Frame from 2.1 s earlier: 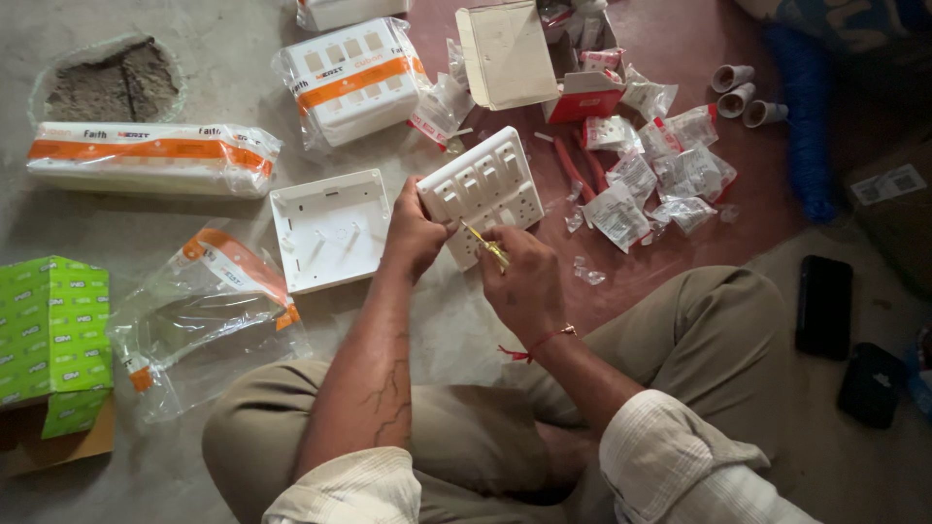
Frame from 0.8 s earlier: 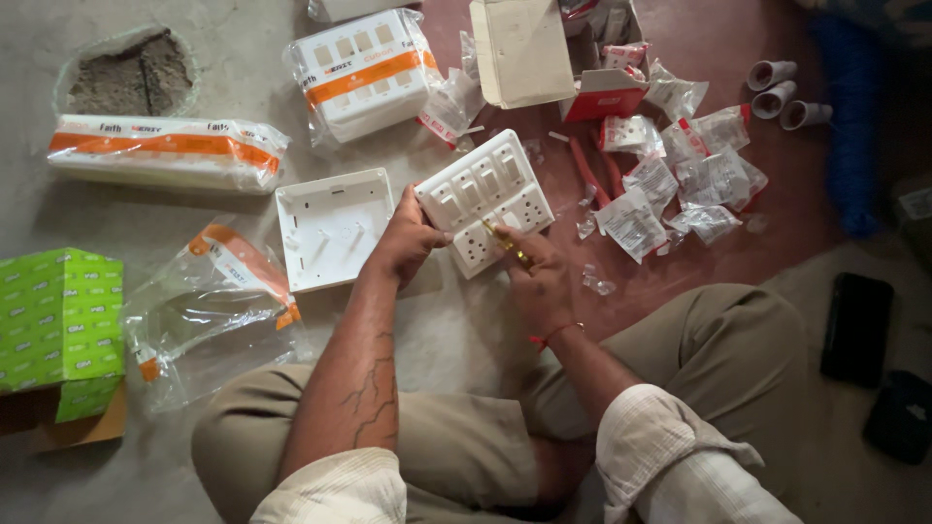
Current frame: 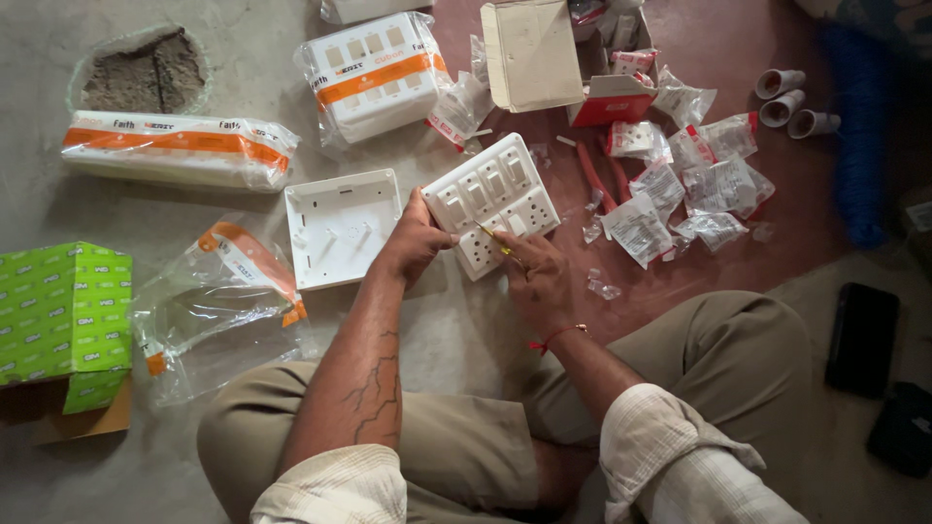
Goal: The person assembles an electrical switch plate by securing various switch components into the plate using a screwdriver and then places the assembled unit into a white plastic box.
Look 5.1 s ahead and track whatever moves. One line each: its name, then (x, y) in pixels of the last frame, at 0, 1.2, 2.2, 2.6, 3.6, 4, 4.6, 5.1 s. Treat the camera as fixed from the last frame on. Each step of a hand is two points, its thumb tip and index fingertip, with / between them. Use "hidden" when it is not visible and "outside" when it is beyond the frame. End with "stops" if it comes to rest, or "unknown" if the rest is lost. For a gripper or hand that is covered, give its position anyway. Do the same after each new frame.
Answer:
yellow screwdriver: (499, 243) (479, 245) (481, 253) (489, 251) (481, 249) (484, 256) stops
left hand: (458, 239)/(446, 190) (457, 232)/(449, 186) (463, 235)/(463, 191) (463, 238)/(464, 197) (462, 236)/(463, 186) (462, 236)/(464, 184) (464, 232)/(470, 188) (464, 231)/(470, 191)
right hand: (506, 260)/(497, 232) (484, 259)/(486, 242) (476, 256)/(491, 250) (488, 252)/(499, 259) (480, 263)/(489, 256) stops

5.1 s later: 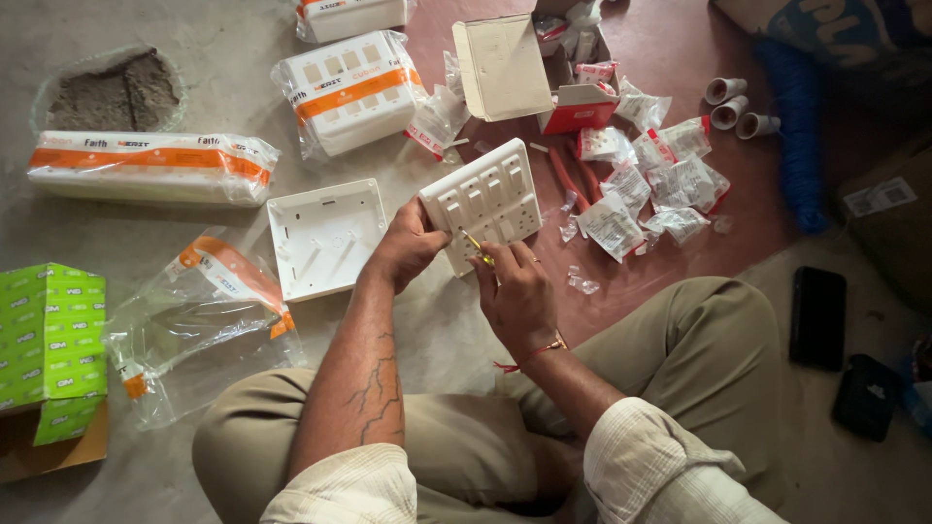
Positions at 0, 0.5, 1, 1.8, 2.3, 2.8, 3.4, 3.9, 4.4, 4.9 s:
yellow screwdriver: (481, 252) (474, 245) (476, 247) (480, 244) (473, 239) (475, 237) (478, 238) (472, 230) stops
left hand: (452, 234)/(454, 197) (449, 236)/(455, 202) (457, 242)/(457, 201) (462, 239)/(462, 201) (463, 233)/(455, 194) (460, 232)/(454, 193) (463, 229)/(452, 194) (465, 233)/(456, 195) stops
right hand: (474, 259)/(484, 248) (471, 260)/(481, 251) (473, 259)/(487, 264) (487, 240)/(481, 258) (480, 263)/(483, 245) (473, 243)/(486, 252) (475, 245)/(489, 242) (492, 249)/(490, 230) (481, 248)/(497, 250) (502, 250)/(505, 237)

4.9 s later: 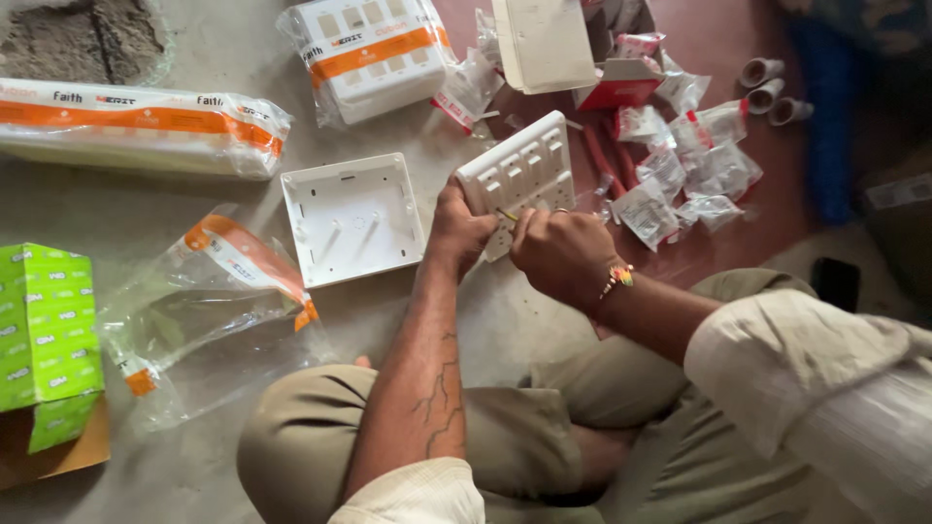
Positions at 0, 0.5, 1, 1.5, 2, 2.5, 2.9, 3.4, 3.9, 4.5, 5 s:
white switch plate: (515, 180) (515, 182) (511, 181) (510, 183) (510, 183) (512, 181) (517, 182) (519, 183) (497, 220) (511, 220) (517, 221)
yellow screwdriver: (510, 217) (519, 229) (523, 219) (523, 218) (520, 218) (507, 213) (511, 214) (516, 222) (544, 207) (575, 190) (576, 195)
left hand: (493, 217)/(484, 174) (493, 217)/(482, 175) (492, 215)/(480, 173) (489, 218)/(478, 179) (489, 220)/(478, 178) (496, 219)/(485, 177) (500, 218)/(487, 175) (499, 215)/(487, 176) (458, 223)/(462, 184) (487, 194)/(477, 184) (512, 195)/(488, 189)
right hand: (534, 240)/(537, 227) (512, 224)/(525, 230) (514, 231)/(531, 219) (517, 233)/(534, 222) (515, 234)/(530, 220) (536, 231)/(532, 203) (526, 229)/(537, 232) (522, 226)/(528, 233) (555, 189)/(552, 186) (550, 186)/(547, 214) (535, 200)/(543, 209)

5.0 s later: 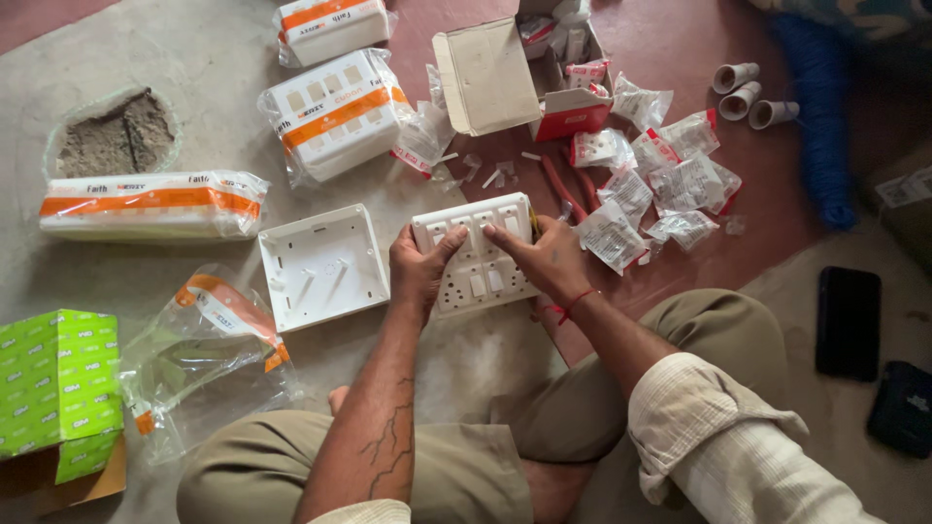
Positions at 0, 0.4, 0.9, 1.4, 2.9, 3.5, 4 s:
white switch plate: (476, 253) (469, 251) (468, 252) (473, 251) (474, 253) (461, 263) (451, 253)
yellow screwdriver: (534, 221) (526, 219) (524, 217) (530, 217) (536, 219) (512, 209) (543, 196)
left hand: (463, 230)/(447, 225) (417, 210)/(431, 219) (432, 256)/(427, 219) (450, 260)/(436, 221) (427, 215)/(439, 223) (425, 226)/(455, 223) (404, 235)/(442, 234)
right hand: (486, 232)/(508, 236) (498, 222)/(502, 234) (511, 237)/(503, 231) (505, 233)/(505, 225) (506, 218)/(514, 238) (480, 229)/(464, 217) (513, 202)/(506, 197)

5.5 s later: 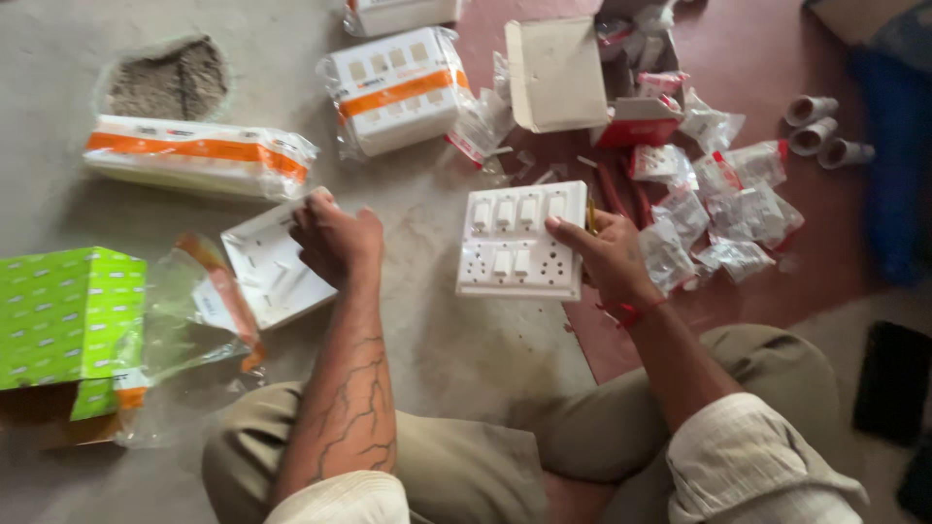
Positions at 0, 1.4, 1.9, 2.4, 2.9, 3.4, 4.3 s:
white switch plate: (521, 240) (277, 253) (301, 252) stops
white plastic back box: (277, 265) (242, 298) (273, 303) (271, 314) stops
square wrapped switch box with orange stripe: (396, 90) (372, 88) (411, 118) (476, 217) (489, 226) (490, 226) (513, 204)
small clear packet with red strip: (481, 128) (481, 128) (481, 128) (563, 208) (603, 230) (743, 241) (743, 241)
left hand: (366, 211)/(331, 202) (294, 120)/(302, 129) (412, 266)/(412, 251) (453, 225)/(403, 209) (455, 232)/(399, 204) (454, 237)/(437, 238) (468, 181)/(464, 182)
right hand: (553, 223)/(547, 221) (403, 140)/(406, 95) (452, 185)/(447, 135) (540, 266)/(539, 225) (617, 257)/(622, 249) (644, 226)/(663, 196) (562, 215)/(584, 211)

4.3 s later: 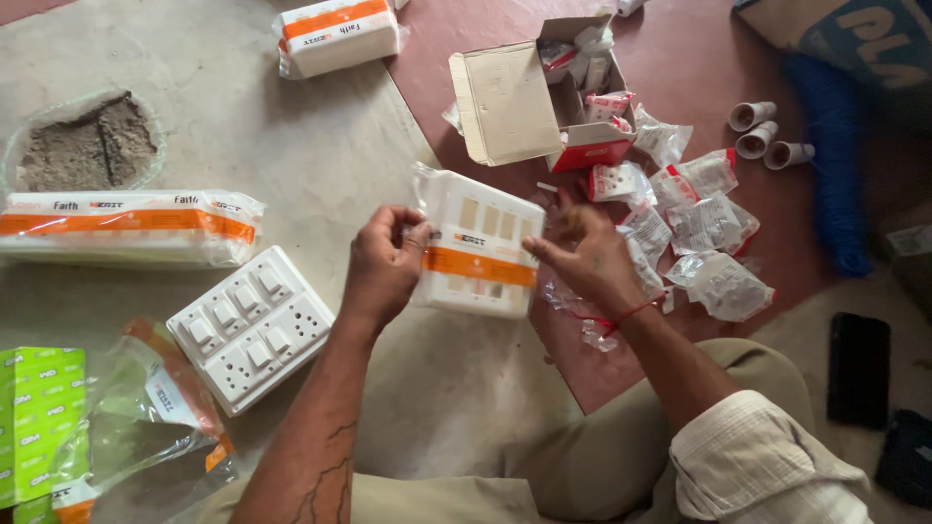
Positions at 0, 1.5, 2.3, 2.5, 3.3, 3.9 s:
square wrapped switch box with orange stripe: (478, 247) (474, 285) (465, 265) (463, 267) (461, 271) (476, 219)
left hand: (426, 223)/(422, 223) (387, 195)/(372, 198) (396, 198)/(403, 219) (406, 209)/(403, 225) (421, 195)/(418, 211) (361, 193)/(374, 200)
right hand: (527, 247)/(548, 239) (507, 277)/(501, 275) (500, 265)/(495, 276) (504, 268)/(502, 275) (535, 206)/(548, 215) (534, 242)/(522, 249)

